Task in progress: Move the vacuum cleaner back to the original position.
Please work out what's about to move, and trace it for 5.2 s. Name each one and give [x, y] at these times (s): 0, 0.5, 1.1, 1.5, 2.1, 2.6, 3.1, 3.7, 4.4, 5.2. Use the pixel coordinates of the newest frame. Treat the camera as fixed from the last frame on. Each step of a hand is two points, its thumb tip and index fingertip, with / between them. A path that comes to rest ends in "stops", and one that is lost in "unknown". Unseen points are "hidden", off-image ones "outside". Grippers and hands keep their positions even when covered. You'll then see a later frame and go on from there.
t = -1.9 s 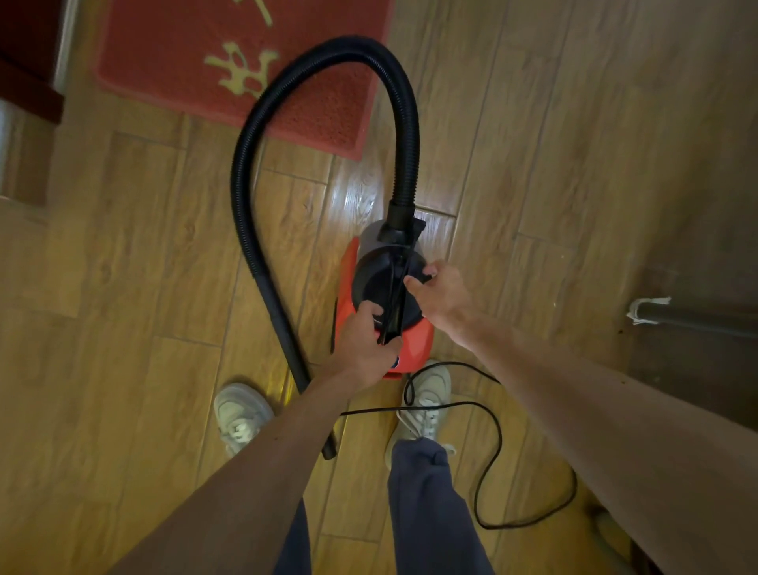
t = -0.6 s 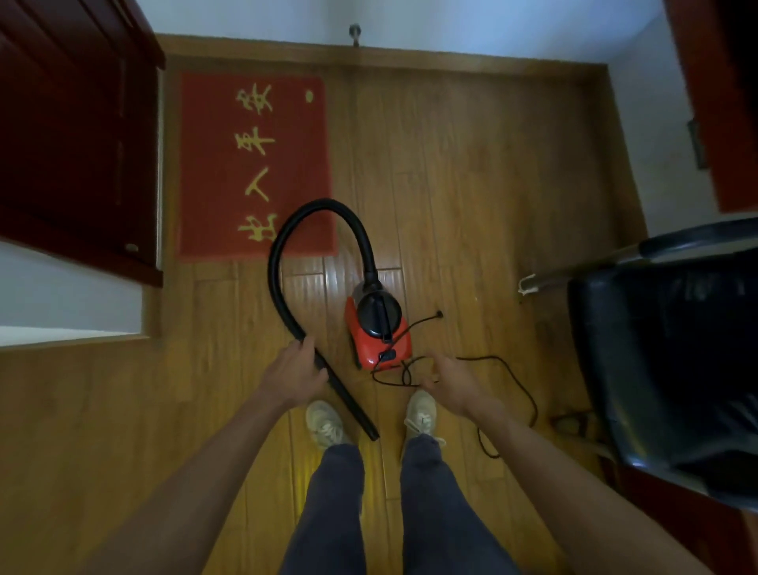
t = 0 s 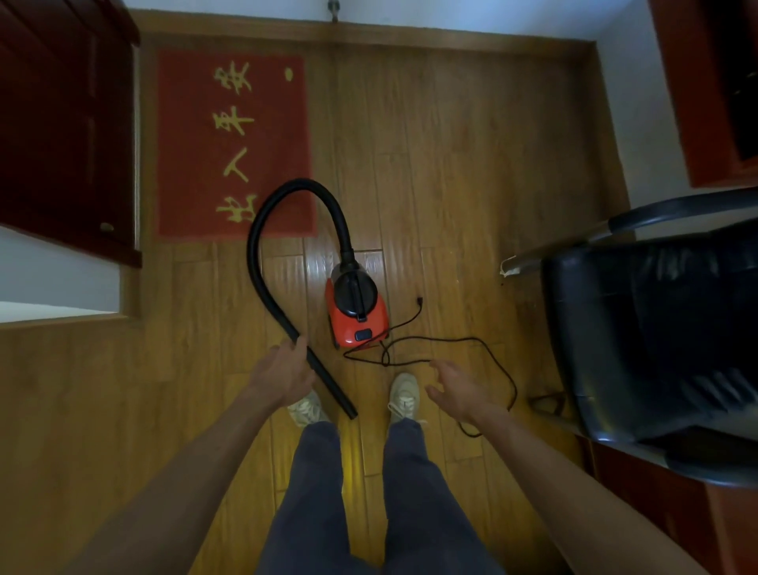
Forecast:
black vacuum hose with wand: [256, 276] [256, 276] [256, 276] [256, 276] [273, 317] [267, 309] [271, 292] [280, 272] [286, 255] [151, 237]
black power cord with plug: [426, 359] [426, 359] [426, 359] [426, 359] [419, 359] [409, 355] [391, 348] [385, 346] [387, 348] [393, 365]
left hand: [315, 369]/[304, 341] [359, 386]/[346, 369] [337, 379]/[328, 363] [326, 373]/[318, 364] [316, 354]/[299, 356] [305, 352]/[292, 350] [298, 337]/[286, 334] [307, 320]/[293, 316] [306, 318]/[290, 307] [244, 345]/[198, 338]
right hand: [427, 385]/[431, 365] [462, 368]/[457, 348] [428, 345]/[425, 333] [415, 320]/[420, 324] [411, 308]/[412, 313] [415, 299]/[410, 296] [360, 289]/[367, 284] [352, 294]/[350, 273] [363, 295]/[363, 277] [346, 267]/[347, 251]

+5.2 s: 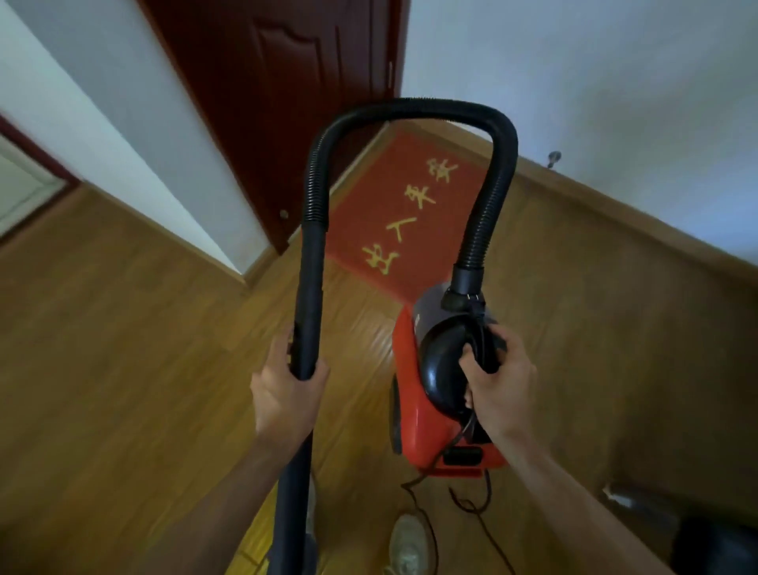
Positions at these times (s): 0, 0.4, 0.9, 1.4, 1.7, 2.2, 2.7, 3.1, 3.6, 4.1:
red and black vacuum cleaner: [447, 382] [426, 414] outside hidden hidden hidden hidden hidden hidden hidden
black vacuum hose with wand: [315, 225] [82, 194] hidden hidden hidden hidden hidden hidden hidden hidden
black power cord with plug: [456, 498] outside hidden hidden hidden hidden hidden hidden hidden hidden
left hand: [322, 354]/[291, 319] [181, 431]/[96, 388] unknown
right hand: [467, 349]/[477, 334] [417, 346]/[426, 312] unknown

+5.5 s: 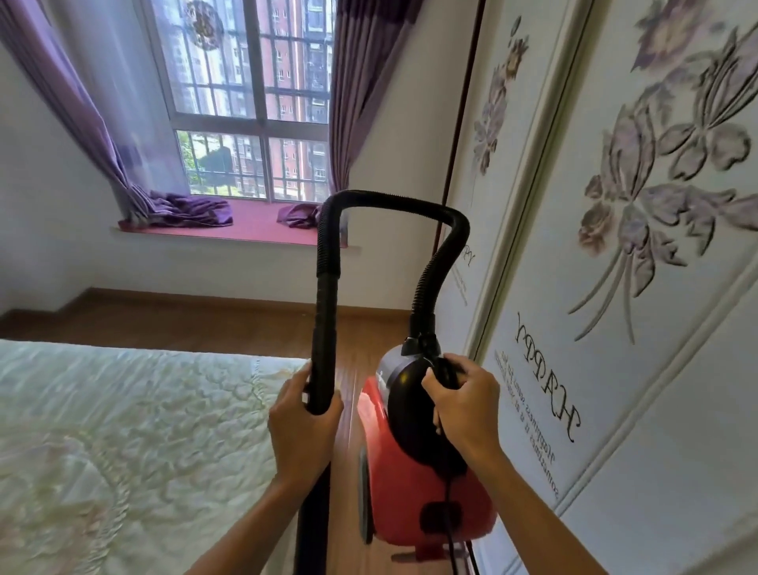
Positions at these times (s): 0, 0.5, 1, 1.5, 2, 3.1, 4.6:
red and black vacuum cleaner: [423, 448] [399, 324] [411, 282] [419, 265] [406, 261] [398, 285] [395, 338]
black vacuum hose with wand: [328, 277] [336, 222] [371, 203] [377, 200] [373, 211] [380, 259] [375, 325]
black power cord with plug: [448, 510] [416, 364] [419, 305] [427, 283] [413, 271] [402, 289] [401, 345]
left hand: [344, 392]/[322, 360] [347, 300]/[332, 276] [378, 261]/[365, 244] [384, 244]/[373, 233] [377, 246]/[367, 236] [384, 280]/[377, 276] [378, 345]/[370, 341]
right hand: [427, 369]/[435, 354] [408, 279]/[413, 270] [417, 251]/[422, 246] [419, 240]/[425, 237] [410, 247]/[413, 242] [403, 281]/[404, 273] [399, 332]/[402, 329]

